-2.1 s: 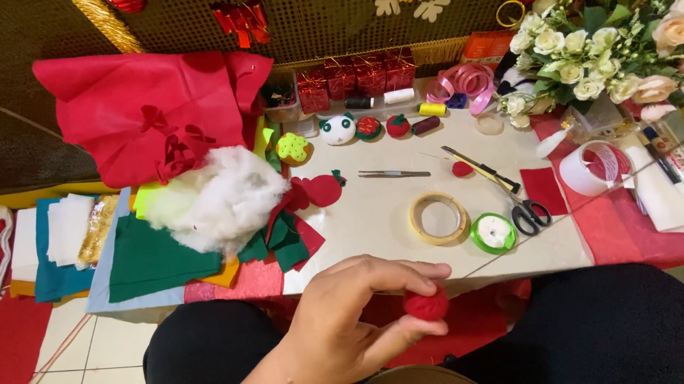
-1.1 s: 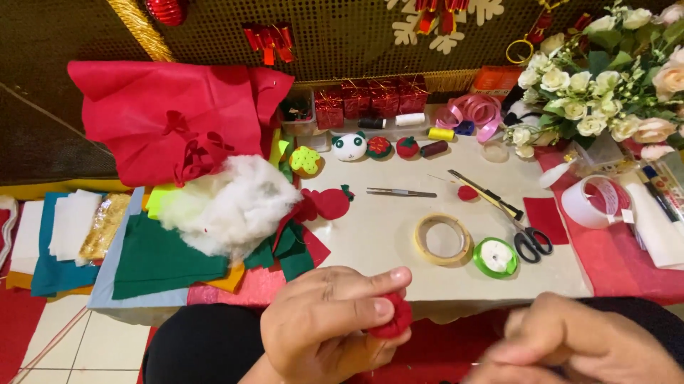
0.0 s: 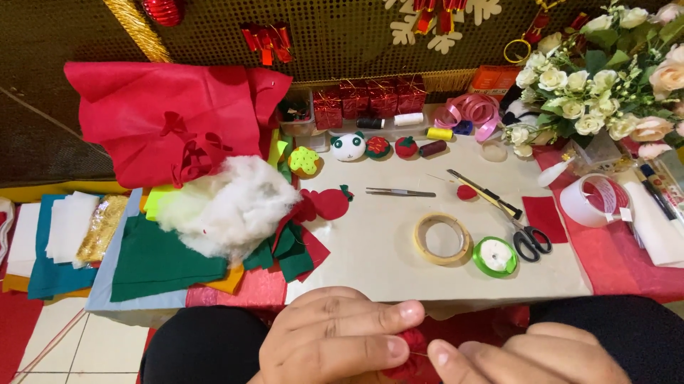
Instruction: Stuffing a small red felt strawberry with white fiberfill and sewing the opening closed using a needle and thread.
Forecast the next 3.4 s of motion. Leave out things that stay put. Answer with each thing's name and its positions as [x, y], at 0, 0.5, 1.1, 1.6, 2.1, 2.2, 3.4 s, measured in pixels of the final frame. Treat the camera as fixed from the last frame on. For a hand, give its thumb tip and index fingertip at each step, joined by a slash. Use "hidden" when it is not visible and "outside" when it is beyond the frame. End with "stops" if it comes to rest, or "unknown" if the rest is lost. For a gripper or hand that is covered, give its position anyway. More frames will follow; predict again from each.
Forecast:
small red felt strawberry: [407, 357] [397, 364] [400, 366] [406, 368] [410, 370] [408, 372] [405, 364]
sewing needle with dark thread: [421, 354] [412, 360] [425, 369] [423, 370] [419, 371] [418, 369] hidden
left hand: [396, 369]/[400, 347] [373, 366]/[377, 356] [370, 383]/[382, 368] outside/[387, 374] outside/[390, 376] outside/[387, 376] [408, 383]/[397, 349]
right hand: [454, 357]/[439, 343] [447, 374]/[428, 347] outside/[450, 354] outside/[469, 362] outside/[444, 359] outside/[433, 356] outside/[452, 363]

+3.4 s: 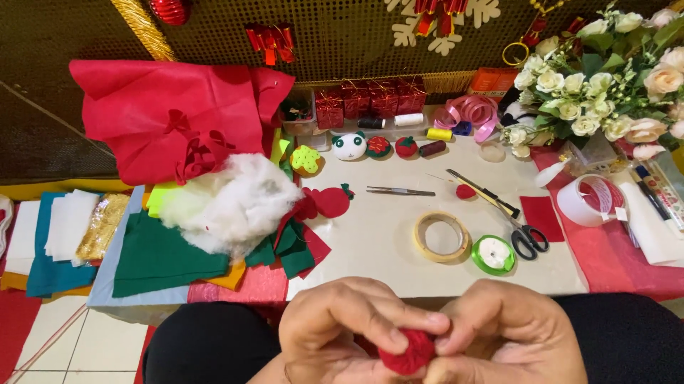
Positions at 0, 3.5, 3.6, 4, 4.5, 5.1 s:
small red felt strawberry: [406, 351] [441, 346] [463, 358] [469, 366] outside [465, 374]
left hand: [411, 365]/[399, 334] [460, 376]/[452, 339] outside/[478, 346] [464, 377]/[469, 352] outside [441, 361]/[450, 321]

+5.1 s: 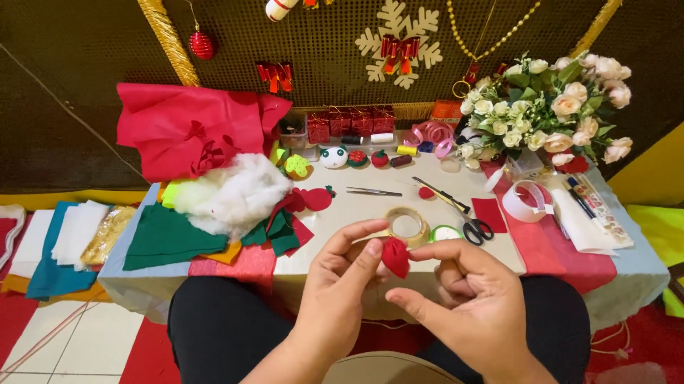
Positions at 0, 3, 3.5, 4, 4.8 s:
small red felt strawberry: [394, 257] [369, 282] [388, 318] [406, 341] [403, 343]
left hand: [377, 244]/[387, 227] [380, 303]/[364, 271] [391, 338]/[381, 302] [400, 353]/[405, 330] [392, 351]/[413, 331]
right hand: [392, 291]/[411, 253] [589, 285]/[579, 297] [529, 383]/outside [464, 351]/[446, 333] [446, 343]/[441, 337]

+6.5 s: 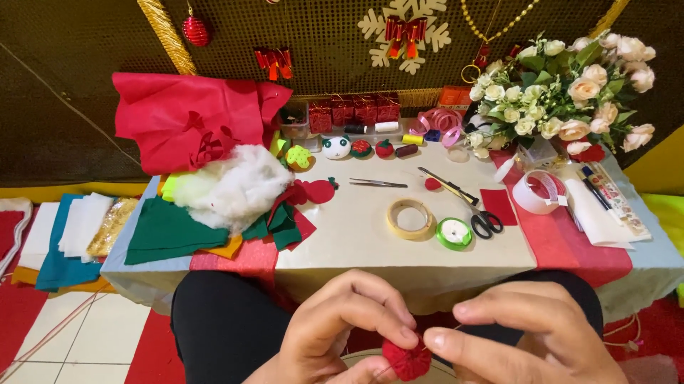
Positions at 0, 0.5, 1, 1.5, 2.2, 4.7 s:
small red felt strawberry: [407, 357] [405, 355] [403, 348] [402, 352] [402, 352] [378, 292]
left hand: [390, 362]/[408, 336] [391, 359]/[407, 332] [387, 356]/[407, 327] [389, 358]/[408, 331] [387, 357]/[406, 331] [380, 304]/[353, 275]
right hand: [446, 356]/[432, 327] [458, 370]/[435, 322] [457, 339]/[429, 320] [448, 356]/[420, 329] [440, 336]/[421, 329] [680, 337]/[656, 352]

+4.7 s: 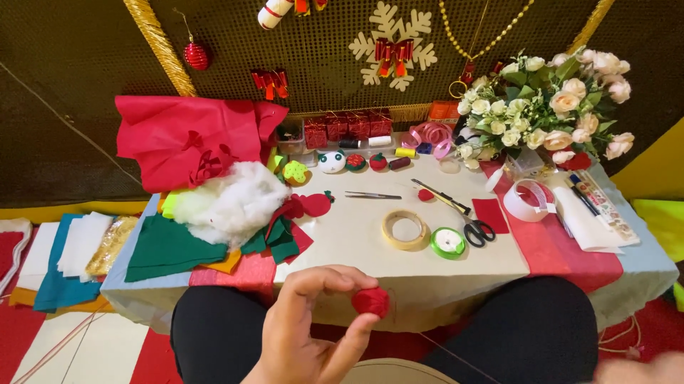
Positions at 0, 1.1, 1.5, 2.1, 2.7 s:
small red felt strawberry: [371, 302] [362, 302] [358, 323] [359, 326] [363, 326]
left hand: [373, 314]/[347, 286] [355, 305]/[362, 291] [381, 332]/[361, 309] [367, 349]/[376, 303] [376, 341]/[378, 308]

